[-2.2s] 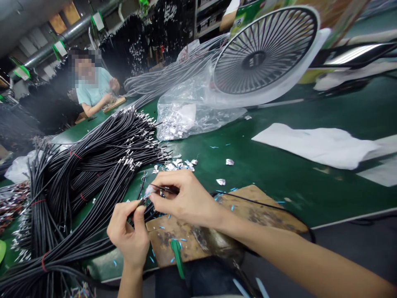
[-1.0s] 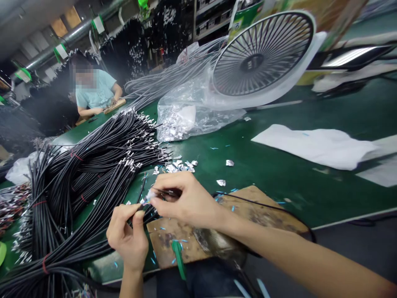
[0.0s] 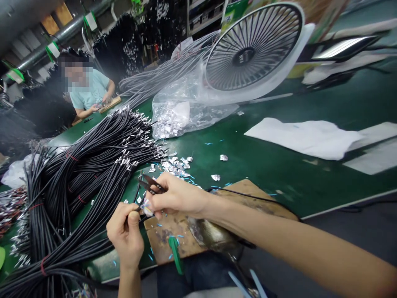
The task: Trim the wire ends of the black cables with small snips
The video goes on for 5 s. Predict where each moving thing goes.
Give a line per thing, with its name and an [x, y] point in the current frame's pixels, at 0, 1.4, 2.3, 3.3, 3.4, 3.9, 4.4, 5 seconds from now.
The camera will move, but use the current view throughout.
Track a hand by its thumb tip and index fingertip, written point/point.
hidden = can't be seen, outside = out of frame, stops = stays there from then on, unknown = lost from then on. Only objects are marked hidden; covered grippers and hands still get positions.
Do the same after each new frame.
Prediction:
small dark snips: [153, 185] [182, 148] [162, 176] [166, 183] [166, 182] [164, 182] [162, 188] [167, 181]
black cable: hidden hidden [132, 179] [140, 189] [140, 189] [137, 191] [134, 189] [132, 194]
left hand: [135, 210]/[142, 212] [130, 195]/[130, 195] [136, 182]/[131, 167] [139, 190]/[145, 188] [140, 190]/[144, 187] [133, 190]/[143, 197] [132, 189]/[138, 192] [130, 190]/[139, 204]
right hand: [149, 205]/[158, 210] [164, 148]/[158, 154] [147, 175]/[146, 180] [145, 181]/[146, 187] [145, 180]/[148, 188] [149, 180]/[146, 184] [143, 185]/[137, 182] [147, 179]/[142, 184]

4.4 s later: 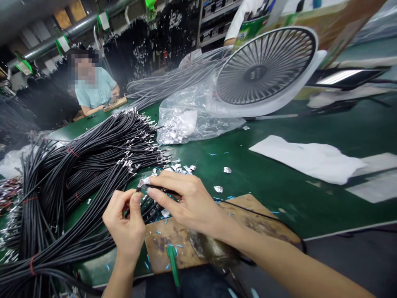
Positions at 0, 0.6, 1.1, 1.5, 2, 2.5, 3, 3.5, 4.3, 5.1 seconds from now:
small dark snips: [167, 193] [173, 187] [177, 182] [166, 196] [162, 202] hidden hidden hidden [189, 178] [167, 181]
black cable: [137, 191] [135, 196] [146, 203] [145, 200] [143, 199] [147, 206] [152, 208] [153, 212] [157, 204] [153, 215]
left hand: [135, 191]/[140, 194] [134, 192]/[141, 208] [145, 201]/[147, 205] [144, 199]/[150, 205] [146, 193]/[146, 204] [144, 205]/[146, 216] [146, 203]/[150, 216] [149, 205]/[145, 225] [152, 199]/[156, 214] [154, 208]/[158, 229]
right hand: [148, 188]/[141, 185] [153, 182]/[146, 187] [157, 192]/[162, 200] [164, 188]/[156, 196] [155, 191]/[152, 202] [170, 208]/[165, 204] [169, 211]/[172, 211] [174, 208]/[167, 210] [169, 182]/[167, 178] [146, 184]/[153, 191]

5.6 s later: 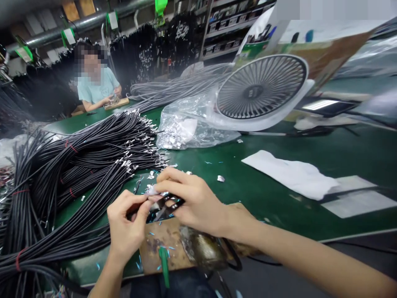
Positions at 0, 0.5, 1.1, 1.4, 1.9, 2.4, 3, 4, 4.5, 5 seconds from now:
small dark snips: [169, 204] [168, 191] [169, 209] [173, 200] [176, 193] [174, 212] [176, 202] [177, 201] [178, 200] [180, 188]
black cable: [143, 203] [140, 193] [147, 198] [145, 200] [145, 199] [146, 199] [139, 201] [141, 202] [142, 204] [149, 201]
left hand: [149, 202]/[152, 203] [142, 195]/[144, 196] [149, 201]/[150, 201] [145, 201]/[147, 201] [143, 202]/[150, 206] [143, 202]/[150, 198] [145, 200]/[142, 215] [142, 205]/[141, 211] [138, 201]/[145, 216] [149, 206]/[153, 204]
right hand: [160, 196]/[152, 200] [152, 191]/[152, 195] [163, 193]/[155, 198] [157, 194]/[154, 199] [160, 193]/[162, 204] [159, 208]/[160, 217] [156, 196]/[145, 200] [157, 193]/[150, 204] [160, 193]/[151, 199] [156, 193]/[165, 197]

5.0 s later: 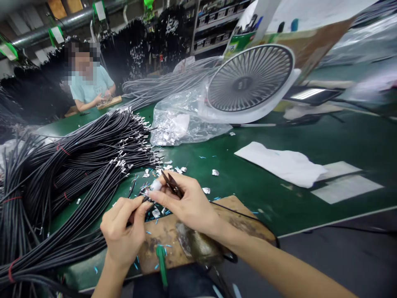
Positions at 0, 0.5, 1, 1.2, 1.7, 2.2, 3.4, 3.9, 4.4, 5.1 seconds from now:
small dark snips: [173, 185] [162, 180] [184, 177] [171, 191] [167, 184] [171, 198] [173, 197] [173, 197] [173, 202] [172, 187]
black cable: [143, 200] [139, 200] [139, 201] [139, 196] [138, 203] [134, 200] [135, 200] [135, 200] [132, 206] [139, 205]
left hand: [144, 206]/[148, 203] [139, 199]/[142, 203] [134, 199]/[140, 209] [139, 199]/[145, 207] [138, 203]/[140, 207] [131, 200]/[134, 205] [135, 200]/[137, 214] [131, 202]/[137, 212] [133, 199]/[126, 225] [144, 204]/[146, 218]
right hand: [149, 192]/[158, 196] [142, 189]/[154, 193] [171, 166]/[168, 172] [152, 186]/[151, 194] [147, 188]/[149, 195] [149, 191]/[140, 199] [150, 192]/[143, 202] [151, 190]/[145, 197] [152, 193]/[146, 203] [146, 203]/[156, 202]

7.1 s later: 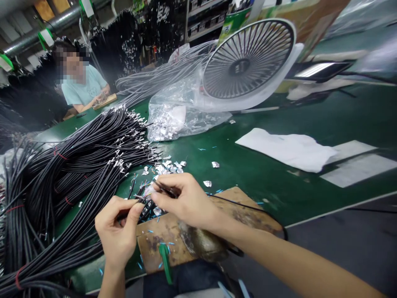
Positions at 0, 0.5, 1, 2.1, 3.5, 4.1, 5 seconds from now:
small dark snips: [167, 190] [171, 188] [172, 192] [169, 191] [171, 191] [165, 187] [143, 168]
left hand: [140, 203]/[142, 208] [132, 200]/[136, 217] [136, 206]/[141, 215] [136, 200]/[141, 214] [140, 202]/[141, 208] [134, 201]/[139, 212] [119, 194]/[115, 184]
right hand: [152, 194]/[155, 204] [150, 198]/[155, 207] [153, 194]/[156, 208] [149, 192]/[157, 206] [151, 195]/[159, 209] [147, 197]/[146, 201] [122, 170]/[133, 186]

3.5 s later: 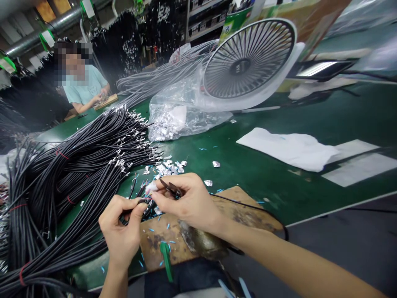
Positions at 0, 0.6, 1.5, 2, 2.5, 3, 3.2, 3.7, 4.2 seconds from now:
small dark snips: [172, 190] [167, 186] [144, 167] [146, 175] [147, 182] [152, 190] [151, 191] [148, 193] [153, 193]
black cable: hidden hidden hidden hidden [119, 183] [129, 197] [129, 198] [123, 198] [124, 198]
left hand: [141, 201]/[142, 207] [136, 200]/[141, 210] [121, 193]/[116, 184] [107, 206]/[108, 204] [117, 187]/[118, 182] [127, 202]/[133, 199] [127, 203]/[133, 200] [122, 202]/[129, 202] [123, 200]/[126, 197]
right hand: [153, 194]/[161, 207] [148, 195]/[147, 199] [123, 169]/[135, 184] [136, 177]/[143, 186] [129, 181]/[134, 192] [136, 190]/[136, 200] [137, 191]/[140, 204] [129, 192]/[125, 191] [133, 190]/[127, 196]

